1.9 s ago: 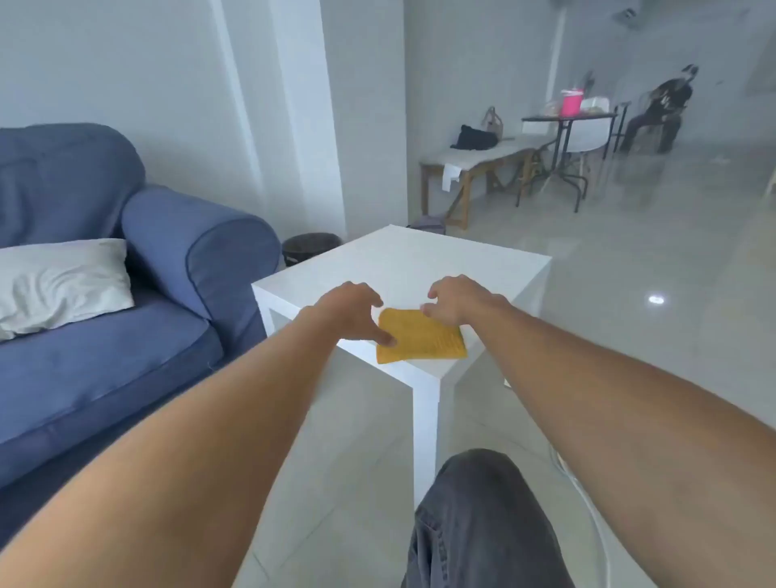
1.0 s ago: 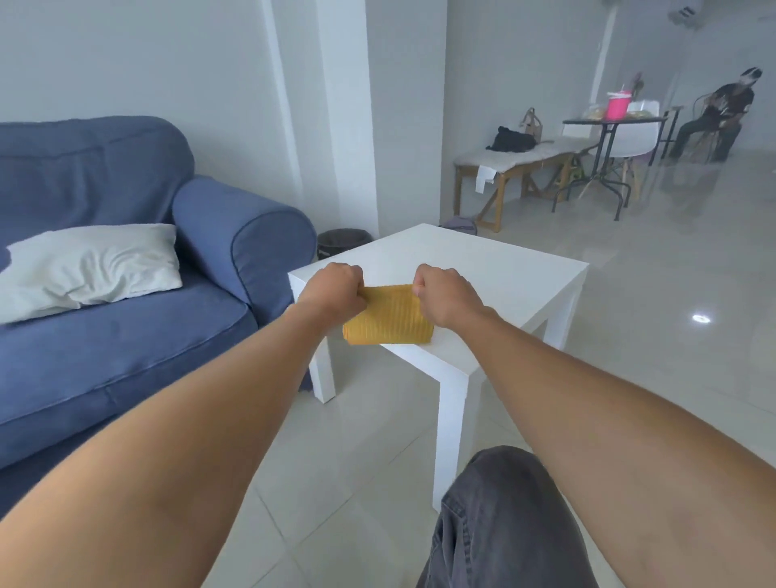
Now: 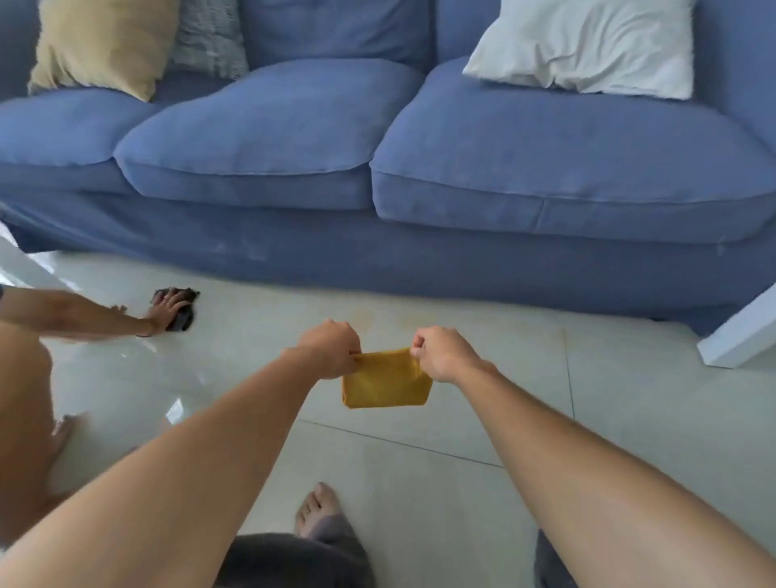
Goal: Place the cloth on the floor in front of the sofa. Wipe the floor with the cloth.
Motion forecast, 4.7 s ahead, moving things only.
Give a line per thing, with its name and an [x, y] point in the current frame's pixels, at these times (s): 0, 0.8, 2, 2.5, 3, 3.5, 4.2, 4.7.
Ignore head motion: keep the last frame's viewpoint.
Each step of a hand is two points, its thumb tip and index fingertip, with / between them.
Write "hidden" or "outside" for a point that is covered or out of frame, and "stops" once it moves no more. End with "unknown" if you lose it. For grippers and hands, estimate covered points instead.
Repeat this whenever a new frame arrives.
yellow folded cloth: [387, 378] [355, 330] [336, 350] [418, 339] [345, 382] [397, 319] [375, 392] [418, 323]
left hand: [351, 358]/[356, 358] [342, 338]/[335, 315] [360, 347]/[358, 327] [443, 344]/[444, 325] [372, 380]/[368, 356] [421, 316]/[414, 300] [402, 395]/[401, 370] [445, 322]/[437, 305]
right hand: [413, 347]/[413, 356] [390, 365]/[399, 353] [442, 385]/[452, 365] [467, 375]/[471, 362] [470, 395]/[481, 374] [468, 393]/[479, 373] [512, 403]/[527, 384] [509, 403]/[525, 383]

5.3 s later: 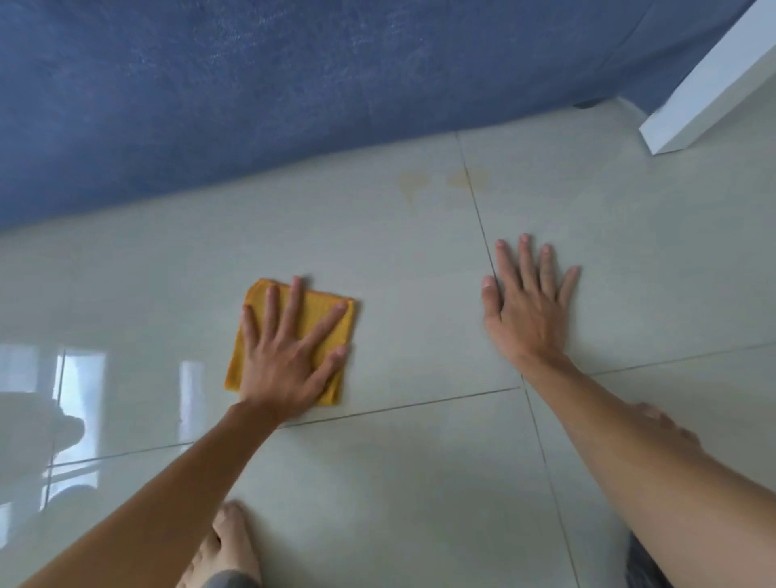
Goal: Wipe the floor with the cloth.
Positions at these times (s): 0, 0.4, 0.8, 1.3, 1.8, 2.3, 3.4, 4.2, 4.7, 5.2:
yellow folded cloth: [292, 343] [277, 211] [419, 256] [334, 210] [487, 258] [398, 189] [286, 340] [317, 225] [581, 243] [493, 388]
left hand: [339, 348]/[338, 304] [319, 198]/[304, 168] [464, 268]/[469, 230] [379, 201]/[365, 169] [534, 280]/[545, 243] [448, 176]/[426, 147] [334, 334]/[322, 291] [361, 212]/[342, 178] [644, 259]/[635, 220] [553, 403]/[545, 347]
right hand: [493, 282]/[506, 246] [489, 281]/[503, 243] [533, 274]/[543, 239] [549, 275]/[567, 242] [592, 260]/[605, 235] [578, 274]/[598, 242] [425, 317]/[428, 288] [430, 316]/[434, 285] [720, 283]/[723, 273] [590, 342]/[597, 316]

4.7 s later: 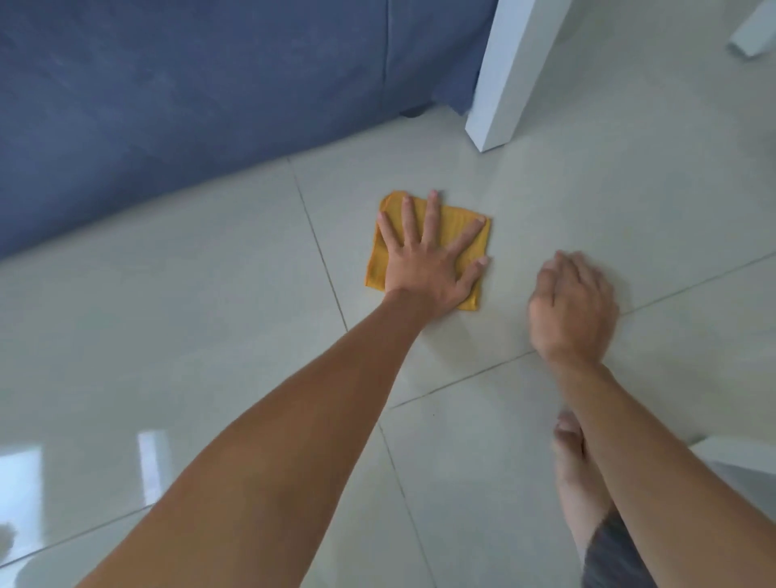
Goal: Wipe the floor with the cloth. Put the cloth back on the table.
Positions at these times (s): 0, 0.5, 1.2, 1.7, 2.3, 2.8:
yellow folded cloth: [428, 250] [339, 428] [336, 430] [312, 451] hidden hidden
left hand: [484, 258]/[476, 218] [403, 432]/[392, 370] [274, 486]/[302, 449] [246, 439]/[265, 415] unknown
right hand: [557, 271]/[565, 258] [439, 355]/[450, 325] [368, 490]/[370, 473] [367, 448]/[355, 444] unknown

